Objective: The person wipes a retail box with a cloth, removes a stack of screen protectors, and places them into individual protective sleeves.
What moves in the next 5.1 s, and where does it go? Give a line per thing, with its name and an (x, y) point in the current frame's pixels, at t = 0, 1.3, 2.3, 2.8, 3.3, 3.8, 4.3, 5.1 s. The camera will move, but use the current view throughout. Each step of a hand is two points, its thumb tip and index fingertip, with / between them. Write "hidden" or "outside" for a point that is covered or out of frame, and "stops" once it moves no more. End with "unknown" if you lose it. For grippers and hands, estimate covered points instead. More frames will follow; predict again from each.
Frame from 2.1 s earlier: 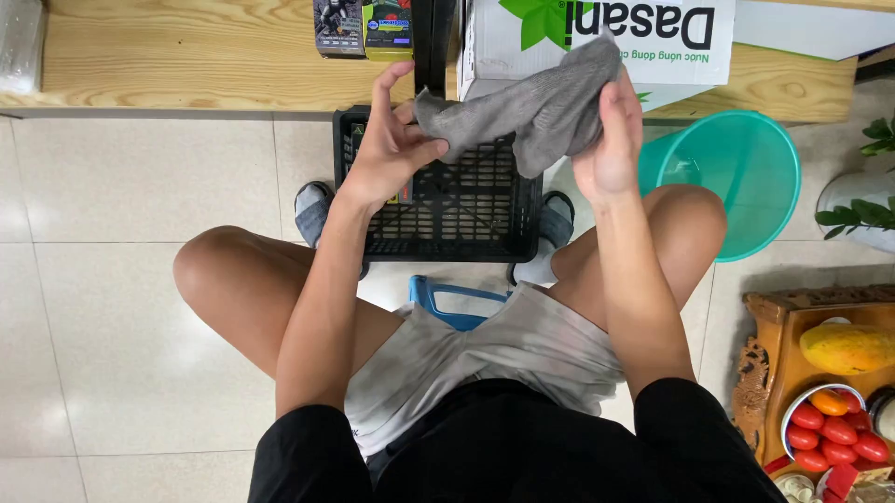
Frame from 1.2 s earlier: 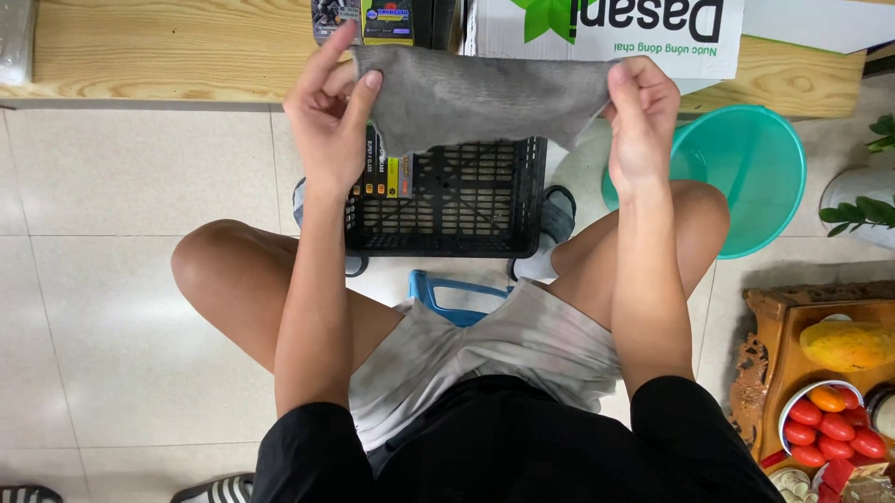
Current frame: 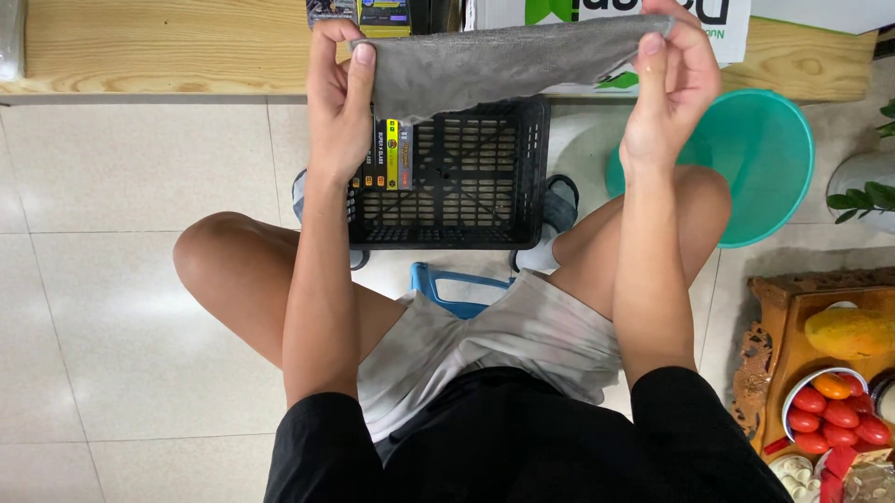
gray cloth: (496, 67) (506, 83) (470, 75) (460, 105) (473, 71) (496, 57) (543, 65) (598, 65)
left hand: (366, 46)/(364, 54) (376, 54)/(394, 41) (469, 94)/(466, 59) (408, 55)/(432, 76) (456, 80)/(457, 57) (515, 146)/(522, 103) (531, 197)/(562, 175) (425, 173)/(399, 140)
right hand: (653, 38)/(650, 32) (672, 24)/(707, 10) (469, 124)/(462, 82) (513, 87)/(519, 84) (535, 63)/(530, 52) (596, 88)/(514, 71) (603, 61)/(522, 38) (638, 66)/(620, 37)

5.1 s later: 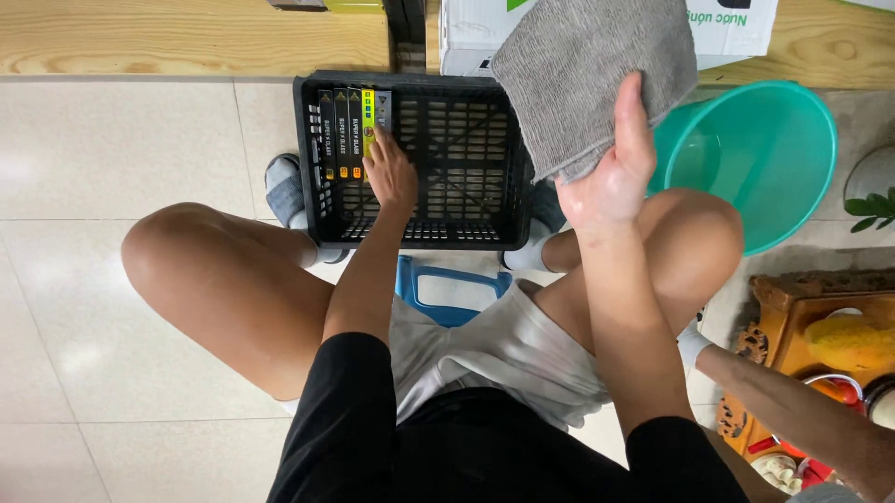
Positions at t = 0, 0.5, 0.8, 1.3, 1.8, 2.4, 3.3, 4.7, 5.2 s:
gray cloth: (590, 77) (589, 72) (600, 79) (538, 88) (475, 128) (384, 201) (539, 60) (526, 71) (443, 160)
gray tempered glass retail box: (383, 119) (399, 124) (433, 158) (274, 483) (226, 272) (195, 231) (242, 292) (301, 245) (248, 169)
left hand: (411, 163)/(382, 128) (420, 165)/(392, 125) (459, 159)/(436, 160) (389, 197)/(353, 116) (312, 102)/(345, 74) (302, 84)/(387, 71) (401, 142)/(399, 87) (396, 99)/(363, 21) (328, 55)/(340, 19)
right hand: (636, 84)/(619, 42) (637, 88)/(615, 46) (649, 86)/(625, 41) (554, 146)/(551, 83) (416, 158)/(460, 109) (384, 256)/(372, 167) (610, 69)/(548, 21) (601, 70)/(527, 29) (391, 175)/(418, 123)

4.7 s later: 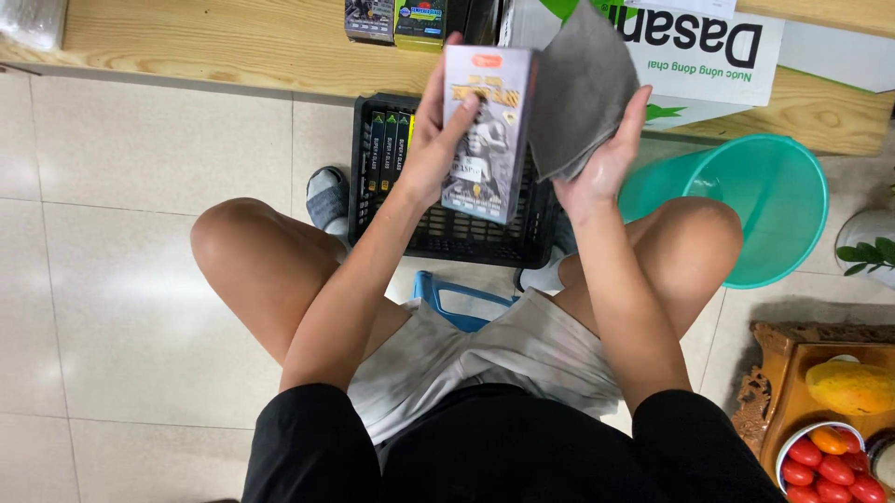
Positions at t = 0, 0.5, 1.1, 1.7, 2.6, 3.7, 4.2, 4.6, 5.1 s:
gray cloth: (580, 91) (504, 157) (500, 124) (584, 86) (495, 142) (498, 124) (569, 97) (530, 106) (483, 148)
gray tempered glass retail box: (485, 133) (449, 83) (475, 124) (515, 167) (453, 110) (454, 143) (488, 95) (443, 75) (410, 62)
left hand: (475, 101)/(452, 41) (426, 62)/(429, 40) (476, 97)/(510, 112) (504, 147)/(516, 121) (431, 67)/(413, 27) (462, 145)/(465, 133) (489, 124)/(470, 89) (397, 84)/(378, 59) (357, 69)/(355, 54)
right hand: (645, 92)/(583, 59) (458, 166)/(488, 124) (494, 173)/(464, 143) (663, 91)/(613, 48) (501, 183)/(470, 199) (488, 185)/(477, 126) (592, 107)/(588, 87) (558, 106)/(508, 82) (483, 167)/(478, 191)

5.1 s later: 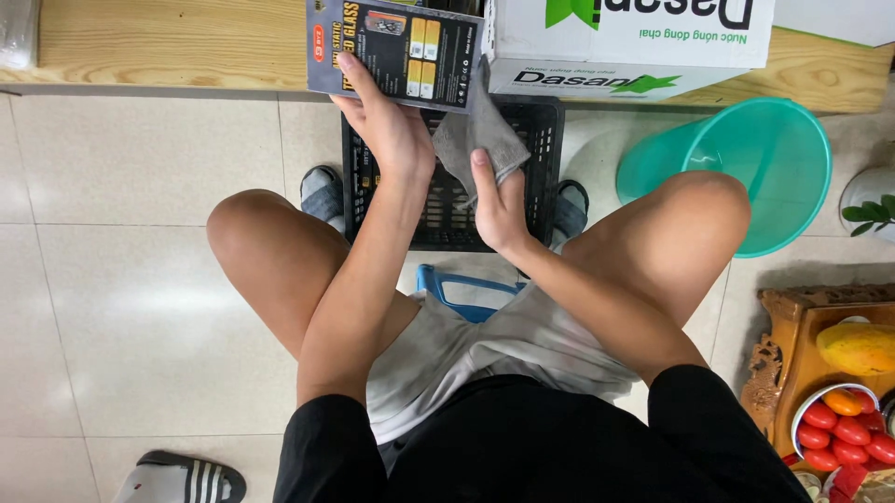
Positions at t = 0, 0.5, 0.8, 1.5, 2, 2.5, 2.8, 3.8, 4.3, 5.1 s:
gray cloth: (478, 137) (636, 150) (806, 155) (710, 159) stops
gray tempered glass retail box: (396, 53) (407, 59) (440, 70) (468, 90) (479, 109) (464, 101) (463, 105) (465, 104) (463, 81) (473, 107)
left hand: (342, 64)/(338, 49) (350, 46)/(384, 18) (385, 53)/(419, 34) (415, 69)/(452, 59) (438, 81)/(471, 81) (420, 79)/(460, 74) (420, 84)/(455, 72) (443, 73)/(443, 54) (491, 106)/(418, 41) (494, 145)/(495, 71)
right hand: (480, 157)/(476, 181) (702, 140)/(688, 119) (858, 160)/(857, 200) (818, 146)/(799, 148) (507, 125)/(521, 91) (475, 151)/(511, 66) (473, 166)/(495, 75) (493, 134)/(510, 71) (478, 147)/(504, 107) (505, 117)/(518, 84)

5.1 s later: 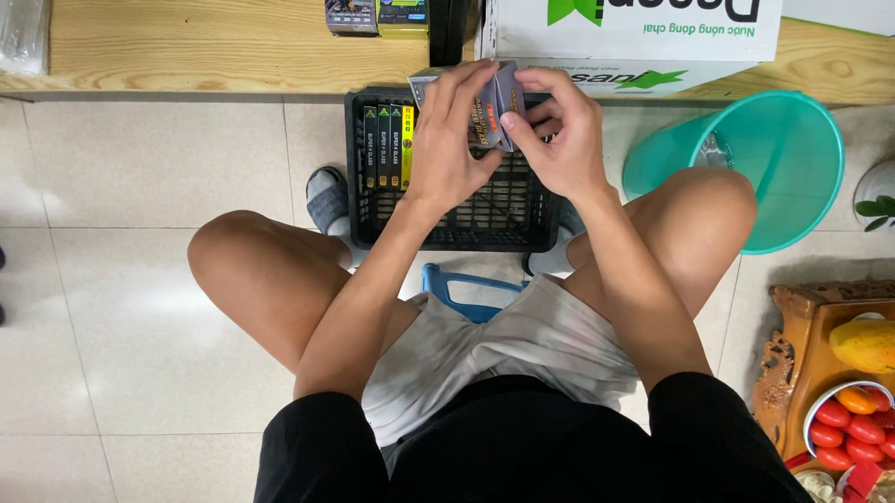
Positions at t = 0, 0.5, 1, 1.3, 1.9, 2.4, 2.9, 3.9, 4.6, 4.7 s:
gray tempered glass retail box: (473, 105) (475, 100) (498, 100) (493, 96) (500, 96) (456, 109) (519, 27) (433, 97) (487, 188) (487, 188)
stack of screen protectors in white sleeves: hidden hidden hidden hidden (490, 102) hidden hidden (595, 39) (570, 48) (568, 62)
left hand: (495, 143)/(494, 69) (504, 126)/(501, 67) (503, 137)/(495, 101) (497, 132)/(488, 60) (522, 149)/(484, 49) (498, 131)/(500, 57) (499, 91)/(397, 14) (403, 94)/(398, 97) (493, 145)/(442, 105) (519, 131)/(455, 76)
right hand: (505, 114)/(518, 81) (522, 120)/(527, 88) (528, 83)/(516, 60) (518, 113)/(513, 82) (502, 134)/(512, 111) (477, 127)/(515, 50) (565, 67)/(598, 22) (643, 47)/(652, 16) (621, 50)/(644, 19) (610, 52)/(638, 14)

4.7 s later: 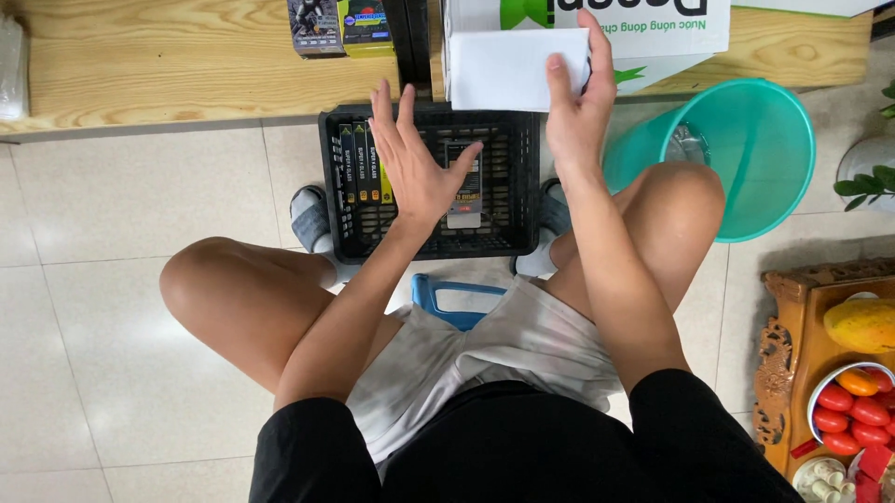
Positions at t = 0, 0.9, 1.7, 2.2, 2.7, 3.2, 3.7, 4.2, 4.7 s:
stack of screen protectors in white sleeves: (517, 70) (435, 103) (414, 90) (422, 84) (432, 75) (431, 69) (437, 64) (453, 56) (403, 83)
left hand: (481, 139)/(412, 91) (472, 162)/(426, 65) (399, 102)/(434, 86) (411, 94)/(428, 82) (386, 81)/(406, 68) (388, 78)/(404, 59) (371, 74)/(396, 51) (331, 78)/(384, 34) (440, 97)/(396, 67)
right hand: (555, 58)/(578, 20) (464, 97)/(415, 115) (445, 144)/(437, 138) (435, 144)/(435, 138) (445, 136)/(437, 132) (453, 129)/(434, 129) (465, 122)/(448, 116) (479, 109)/(470, 102) (432, 139)/(447, 88)

